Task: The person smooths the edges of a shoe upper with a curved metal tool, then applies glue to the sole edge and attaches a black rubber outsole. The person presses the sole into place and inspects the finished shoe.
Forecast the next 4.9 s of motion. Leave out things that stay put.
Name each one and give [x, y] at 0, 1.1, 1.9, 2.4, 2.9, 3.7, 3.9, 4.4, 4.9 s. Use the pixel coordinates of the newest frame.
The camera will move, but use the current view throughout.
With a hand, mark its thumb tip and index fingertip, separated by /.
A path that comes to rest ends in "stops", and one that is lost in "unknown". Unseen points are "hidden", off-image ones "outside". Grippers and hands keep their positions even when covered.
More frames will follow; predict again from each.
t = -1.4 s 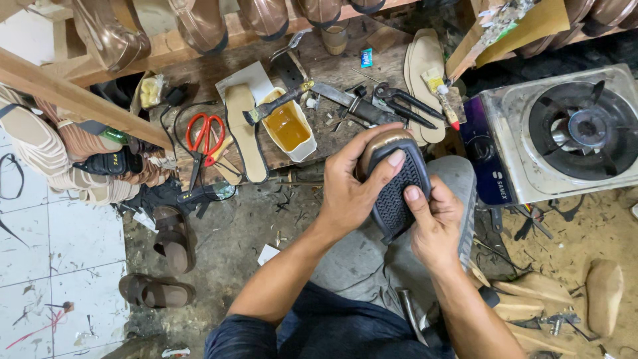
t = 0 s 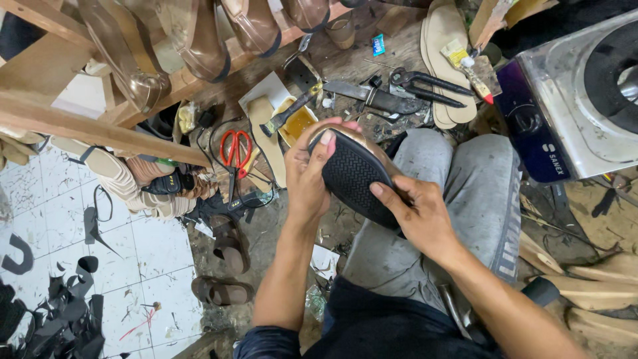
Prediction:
bronze shoe with black rubber sole on a wooden last: [357, 175] [452, 185] [452, 269] [449, 265] [451, 260] [443, 272] [442, 277] [471, 211] [442, 195]
left hand: [331, 137]/[341, 120] [402, 188]/[363, 162] [447, 251]/[443, 230] [443, 241]/[438, 223] [445, 238]/[440, 222] [459, 262]/[463, 207] [464, 274]/[467, 217] [482, 245]/[490, 197] [452, 226]/[450, 191]
right hand: [377, 188]/[391, 203] [522, 232]/[507, 208] [463, 272]/[493, 243] [471, 250]/[484, 238] [472, 249]/[485, 239] [466, 277]/[506, 210] [457, 287]/[514, 220] [478, 229]/[503, 218] [445, 223]/[478, 197]

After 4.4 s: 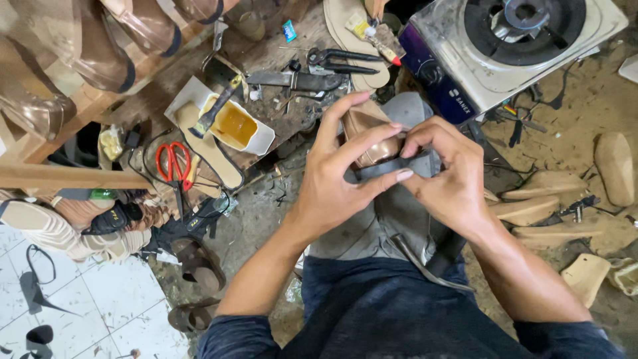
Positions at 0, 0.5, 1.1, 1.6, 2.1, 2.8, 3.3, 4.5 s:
bronze shoe with black rubber sole on a wooden last: [387, 148] [363, 142] [355, 146] [375, 150] [370, 150] [379, 150] [377, 158] [382, 164]
left hand: [400, 173]/[392, 127] [375, 165]/[364, 134] [356, 171]/[341, 145] [360, 171]/[343, 147] [361, 169]/[347, 150] [387, 169]/[377, 143] [401, 174]/[394, 141] [414, 173]/[411, 146]
right hand: [400, 165]/[413, 148] [375, 169]/[392, 137] [368, 167]/[376, 151] [378, 172]/[376, 152] [371, 170]/[375, 159] [399, 168]/[406, 153] [422, 165]/[428, 150] [430, 173]/[429, 149]

